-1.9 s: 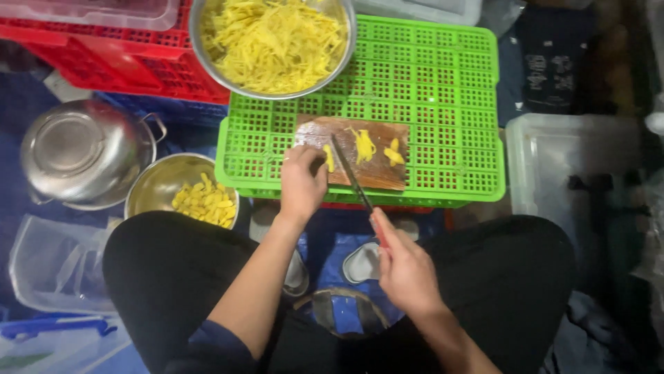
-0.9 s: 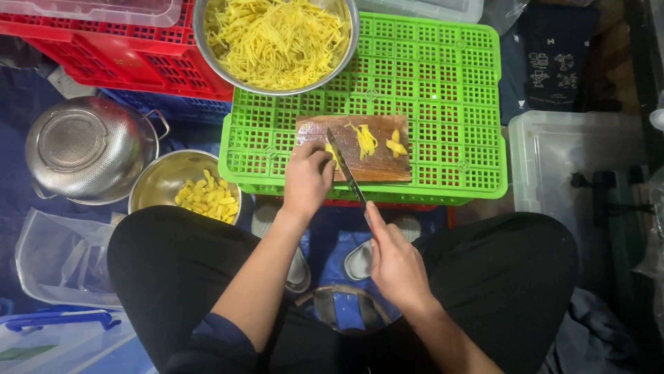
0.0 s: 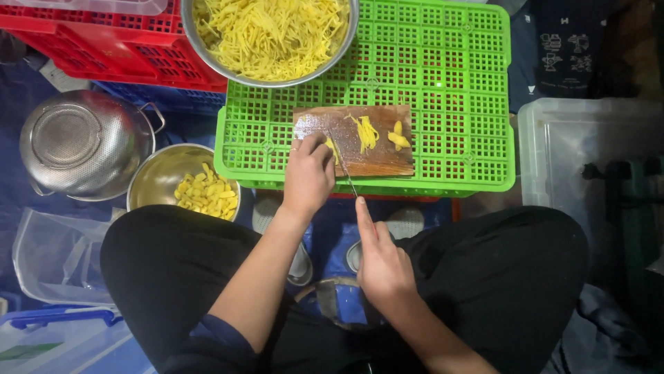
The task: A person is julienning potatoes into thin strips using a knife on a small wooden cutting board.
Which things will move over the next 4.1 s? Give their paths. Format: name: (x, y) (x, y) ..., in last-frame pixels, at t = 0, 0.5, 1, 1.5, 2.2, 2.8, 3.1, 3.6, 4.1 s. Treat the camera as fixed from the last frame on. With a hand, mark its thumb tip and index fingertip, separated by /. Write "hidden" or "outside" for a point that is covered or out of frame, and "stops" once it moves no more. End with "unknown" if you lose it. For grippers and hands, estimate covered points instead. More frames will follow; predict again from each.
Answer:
red-handled kitchen knife: (350, 180) (345, 179) (347, 170) (354, 173) (349, 177) (342, 169) (348, 166) (356, 168) (349, 174)
right hand: (368, 255)/(361, 201) (363, 249)/(355, 196) (364, 225)/(359, 182) (371, 231)/(364, 188) (365, 233)/(359, 191) (359, 224)/(352, 179) (364, 225)/(360, 181) (374, 224)/(368, 182) (367, 229)/(359, 187)

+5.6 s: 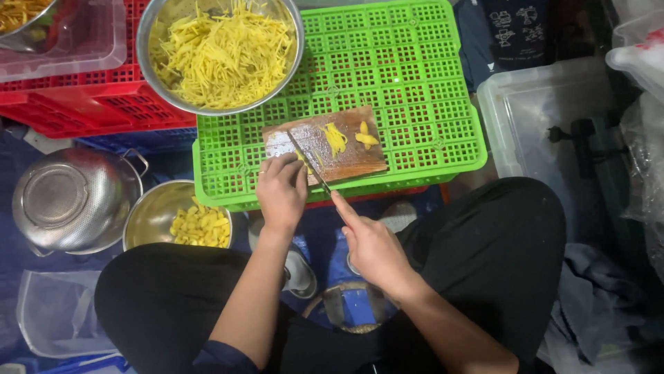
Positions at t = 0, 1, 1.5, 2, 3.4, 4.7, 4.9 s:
yellow potato slice: (300, 158) (303, 163) (301, 162) (303, 160) (306, 165) stops

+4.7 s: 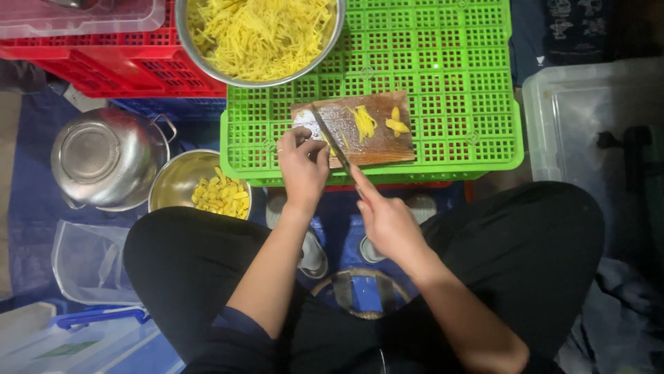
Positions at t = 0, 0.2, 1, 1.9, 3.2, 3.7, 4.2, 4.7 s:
red-handled kitchen knife: (340, 156) (341, 155) (344, 165) (361, 158) (342, 167) (340, 161) (347, 162) (345, 168)
right hand: (364, 208)/(353, 168) (362, 206)/(351, 166) (369, 216)/(358, 176) (382, 210)/(372, 170) (370, 220)/(358, 180) (365, 213)/(353, 172) (374, 216)/(361, 177) (372, 218)/(358, 179)

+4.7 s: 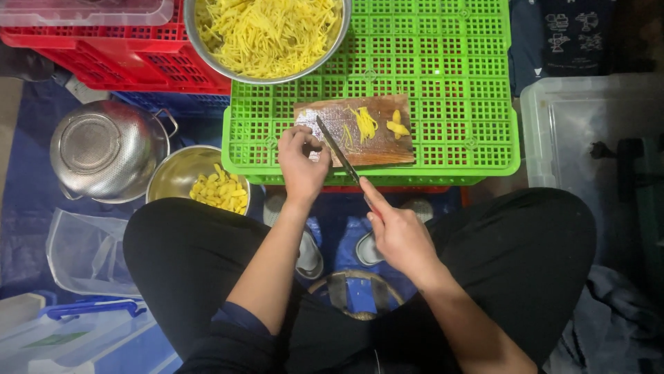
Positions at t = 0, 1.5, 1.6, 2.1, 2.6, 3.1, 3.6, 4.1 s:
red-handled kitchen knife: (349, 167) (346, 167) (345, 166) (342, 164) (348, 169) (352, 164) (368, 159) (371, 189)
left hand: (327, 150)/(318, 148) (329, 153)/(317, 153) (327, 153)/(317, 153) (323, 149)/(309, 150) (324, 150)/(308, 148) (321, 150)/(307, 146) (311, 153)/(307, 144) (341, 126)/(370, 123)
right hand: (374, 218)/(361, 179) (371, 217)/(358, 177) (370, 215)/(357, 175) (370, 216)/(355, 178) (370, 219)/(359, 176) (377, 215)/(365, 174) (389, 215)/(379, 175) (391, 233)/(373, 203)

